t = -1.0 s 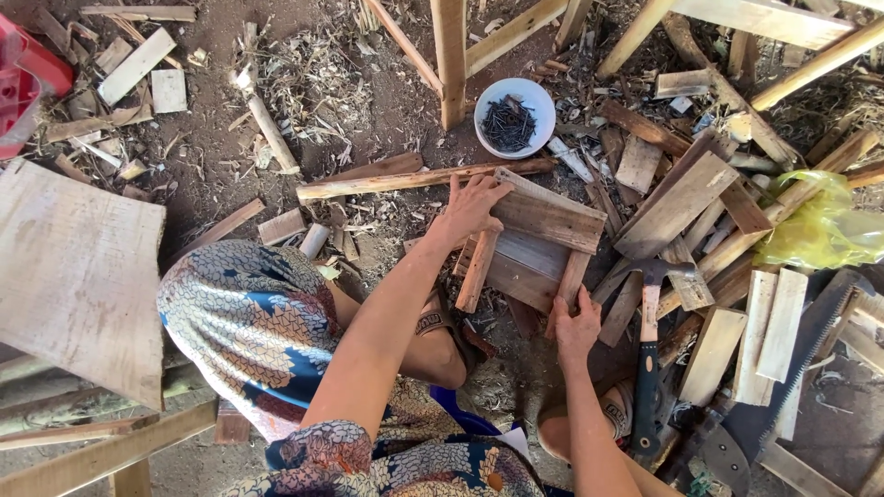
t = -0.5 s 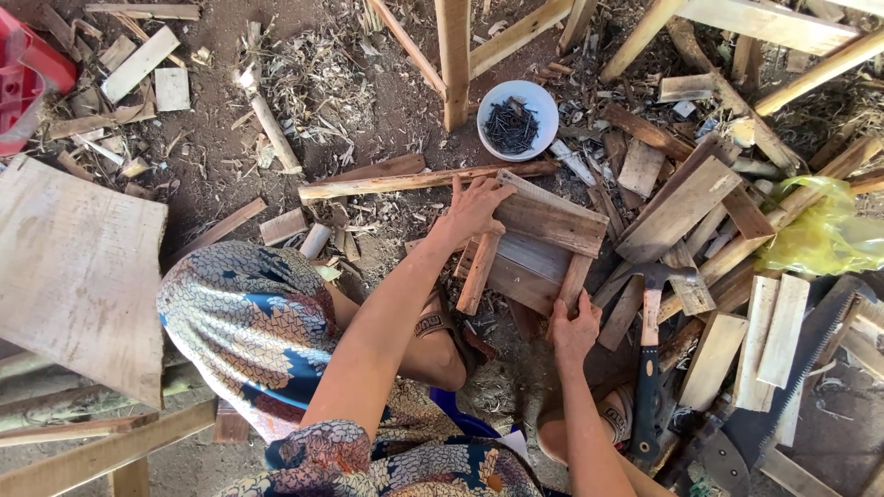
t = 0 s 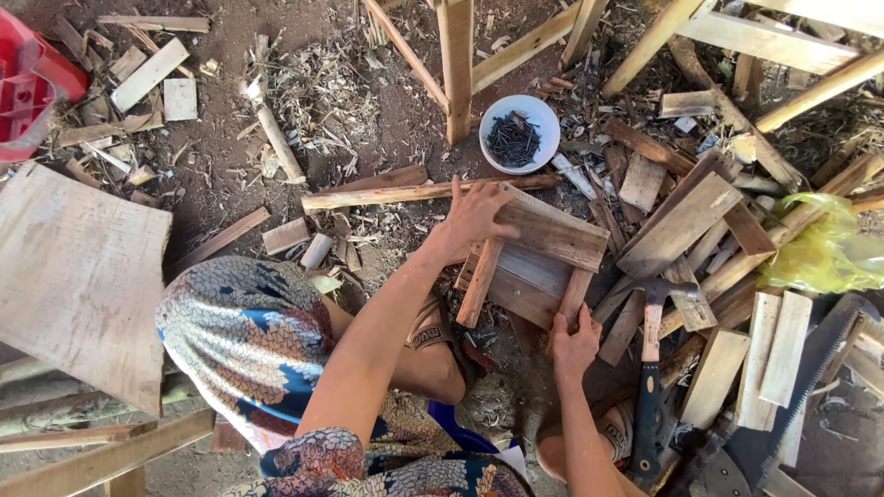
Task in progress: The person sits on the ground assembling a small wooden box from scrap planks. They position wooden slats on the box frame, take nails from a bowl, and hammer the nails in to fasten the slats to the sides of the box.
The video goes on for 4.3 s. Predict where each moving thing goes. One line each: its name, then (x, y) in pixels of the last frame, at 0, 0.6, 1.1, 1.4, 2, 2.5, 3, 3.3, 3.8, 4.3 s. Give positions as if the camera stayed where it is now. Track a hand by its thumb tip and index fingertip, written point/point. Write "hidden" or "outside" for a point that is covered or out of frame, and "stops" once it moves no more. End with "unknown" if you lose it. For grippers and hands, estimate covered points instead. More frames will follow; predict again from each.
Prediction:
small dark nail: hidden hidden hidden hidden (523, 122) (519, 143) (497, 209) (497, 214) (501, 217) (505, 217)
left hand: (513, 233)/(516, 194) (510, 153)/(523, 159) (511, 156)/(523, 158) (522, 149)/(526, 148) (522, 133)/(524, 126) (518, 139)/(522, 134) (506, 216)/(508, 209) (505, 218)/(506, 215) stops
right hand: (564, 316)/(587, 305) (561, 317)/(589, 307) (559, 317)/(585, 308) (559, 316)/(587, 307) (560, 316)/(586, 306) (560, 313)/(585, 301) (561, 310)/(585, 300) (562, 309)/(587, 300) (561, 310)/(586, 302) (628, 355)/(660, 351)

